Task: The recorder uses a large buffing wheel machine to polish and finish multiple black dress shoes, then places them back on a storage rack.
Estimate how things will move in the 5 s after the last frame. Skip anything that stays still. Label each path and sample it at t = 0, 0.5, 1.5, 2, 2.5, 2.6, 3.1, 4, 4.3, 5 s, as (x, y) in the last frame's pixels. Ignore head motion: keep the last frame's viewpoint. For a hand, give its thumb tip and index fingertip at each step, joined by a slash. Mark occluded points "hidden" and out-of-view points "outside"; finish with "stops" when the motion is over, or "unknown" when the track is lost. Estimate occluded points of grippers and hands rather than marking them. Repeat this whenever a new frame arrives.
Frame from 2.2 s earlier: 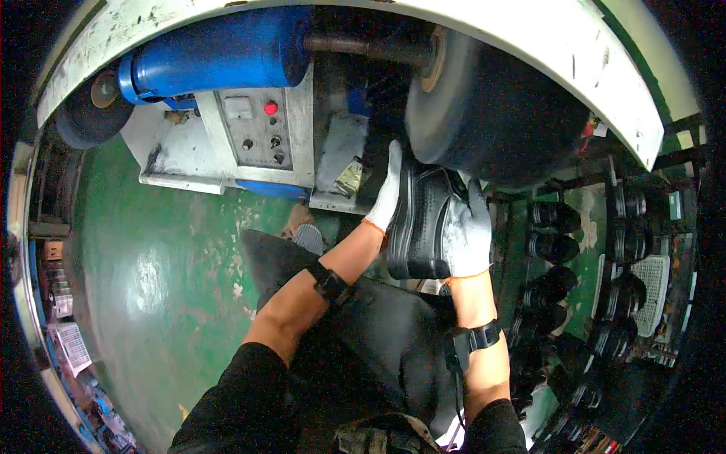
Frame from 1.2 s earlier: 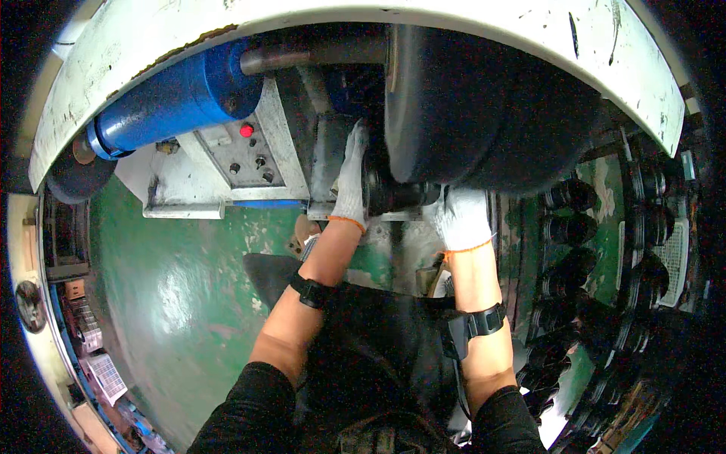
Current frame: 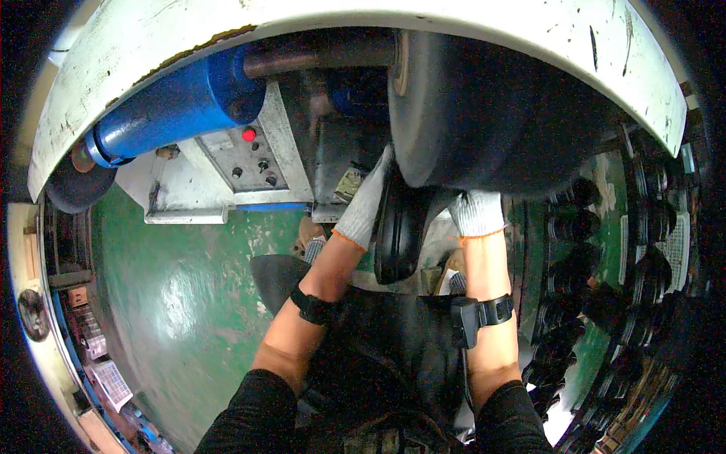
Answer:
black dress shoe: (403, 221) (416, 201) (360, 155) (451, 223) (465, 228) (453, 220) (436, 197) (508, 353) hidden hidden
left hand: (383, 150)/(409, 149) (419, 169)/(429, 152) (304, 121)/(342, 100) (408, 148)/(432, 140) (417, 155)/(434, 136) (403, 148)/(423, 135) (385, 159)/(415, 151) (486, 285)/(543, 289) (585, 412)/(599, 413) (541, 400)/(541, 402)
right hand: (478, 149)/(463, 135) (476, 180)/(475, 155) (412, 181)/(415, 164) (485, 189)/(482, 163) (512, 180)/(516, 178) (492, 167)/(500, 155) (440, 216)/(441, 188) (463, 424)/(470, 422) outside unknown

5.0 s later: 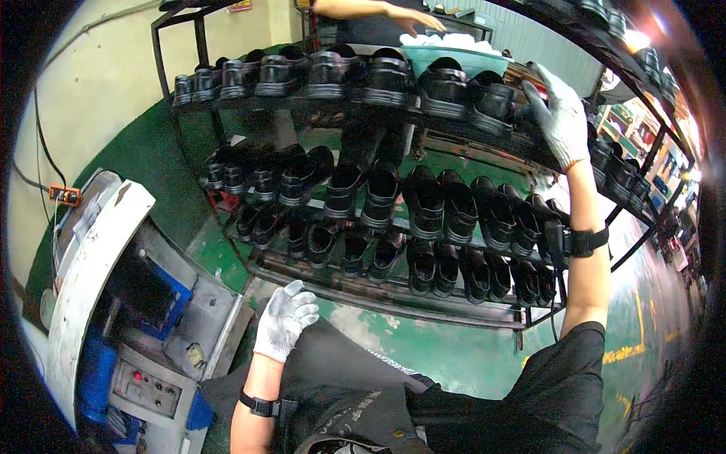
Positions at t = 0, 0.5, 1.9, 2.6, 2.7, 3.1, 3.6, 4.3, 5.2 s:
black dress shoe: (492, 103) (394, 246) (201, 326) (194, 331) (190, 328) (196, 334) (206, 339) (197, 324) (162, 332)
left hand: (275, 289)/(298, 285) (294, 304)/(319, 295) (159, 325)/(175, 323) (160, 333)/(165, 326) (160, 331)/(166, 322) (159, 334)/(178, 328) (160, 333)/(172, 325) (168, 316)/(170, 303) (141, 347)/(141, 326)
right hand: (524, 87)/(534, 71) (383, 285)/(407, 288) (196, 312)/(190, 309) (196, 312)/(193, 305) (196, 313)/(194, 307) (193, 307)/(185, 300) (203, 308)/(192, 300) (201, 288)/(191, 281) (185, 318)/(174, 311)

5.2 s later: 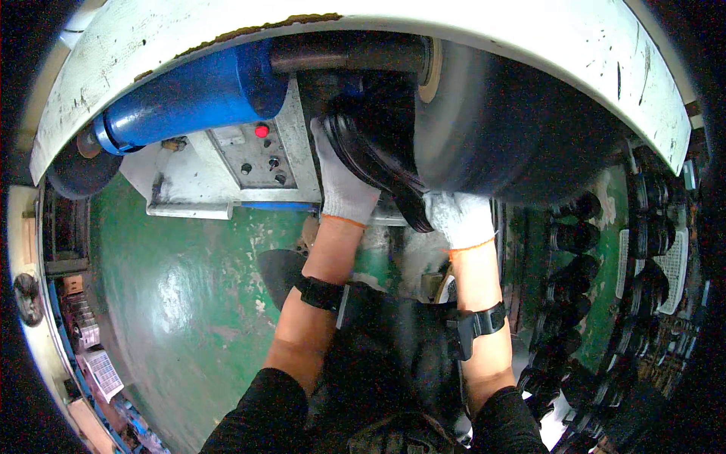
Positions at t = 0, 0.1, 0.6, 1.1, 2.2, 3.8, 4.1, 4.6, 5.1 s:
black dress shoe: (380, 153) (377, 149) (432, 208) (490, 238) (464, 234) hidden hidden hidden hidden
black dress shoe: hidden hidden hidden hidden hidden hidden hidden (507, 408) (442, 266)
left hand: (318, 123)/(358, 102) (312, 124)/(353, 101) (371, 131)/(410, 123) (476, 183)/(477, 158) (427, 170)/(487, 180) (544, 407)/(544, 413) (532, 400)/(532, 406) (514, 357)/(539, 359) (397, 225)/(449, 222)
right hand: (429, 184)/(430, 158) (420, 179)/(420, 150) (461, 174)/(468, 150) (521, 205)/(523, 197) (487, 264)/(482, 239) unknown

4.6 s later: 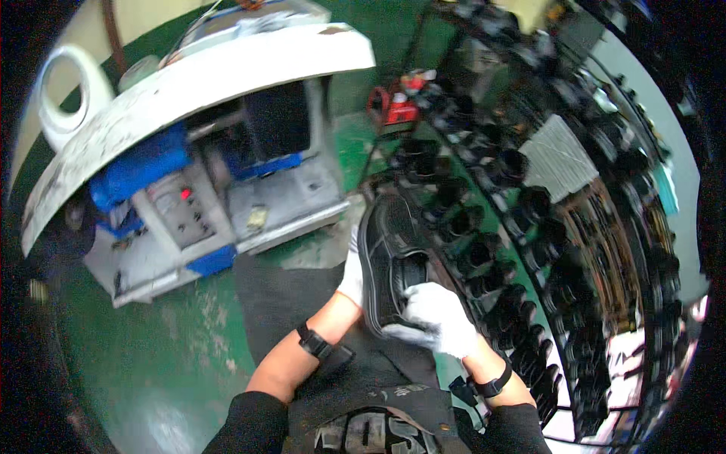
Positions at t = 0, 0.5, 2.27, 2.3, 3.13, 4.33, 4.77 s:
black dress shoe: (394, 259) (302, 213) (273, 199) (277, 203) (285, 220) (254, 186) (249, 178)
left hand: (366, 224)/(392, 219) (264, 200)/(292, 186) (241, 176)/(265, 178) (244, 176)/(269, 180) (250, 179)/(264, 178) (251, 179)/(252, 171) (218, 171)/(232, 155)
right hand: (392, 330)/(414, 321) (327, 195)/(307, 195) (295, 176)/(288, 161) (297, 174)/(291, 160) (307, 163)/(301, 160) (283, 179)/(282, 160) (278, 180)/(271, 161)

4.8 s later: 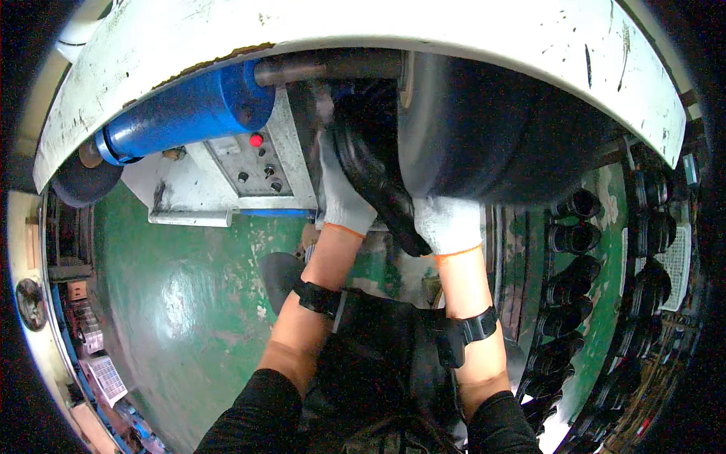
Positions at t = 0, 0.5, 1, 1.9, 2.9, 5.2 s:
black dress shoe: (374, 165) (456, 235) (445, 226) (451, 248) hidden hidden
left hand: (323, 133)/(356, 112) (412, 161)/(435, 153) (395, 155)/(417, 146) (416, 198)/(459, 198) (562, 404)/(570, 405) (373, 143)/(402, 150)
right hand: (418, 187)/(420, 153) (484, 182)/(487, 160) (472, 177)/(483, 146) (477, 278)/(458, 251) unknown

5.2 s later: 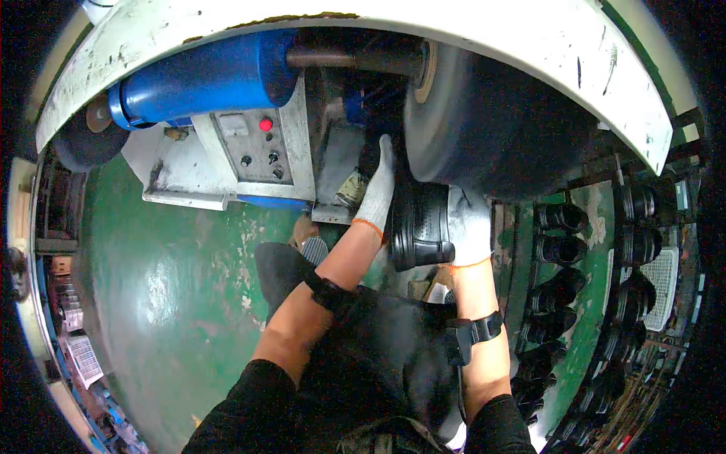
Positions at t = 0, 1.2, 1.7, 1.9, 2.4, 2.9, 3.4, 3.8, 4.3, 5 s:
black dress shoe: (420, 216) (401, 209) (396, 227) (408, 217) (436, 208) (429, 185) (379, 145) (382, 157) (480, 232) (455, 204)
left hand: (381, 140)/(406, 151) (366, 138)/(391, 151) (372, 144)/(384, 141) (396, 164)/(418, 173) (421, 166)/(437, 158) (401, 142)/(421, 137) (320, 122)/(357, 105) (339, 126)/(371, 111) (419, 160)/(446, 152) (392, 163)/(417, 153)
right hand: (443, 195)/(446, 178) (436, 180)/(444, 154) (441, 203)/(443, 173) (459, 184)/(464, 161) (474, 197)/(475, 173) (482, 194)/(479, 176) (411, 192)/(408, 166) (423, 183)/(432, 154) (500, 196)/(506, 178) (486, 184)/(498, 156)

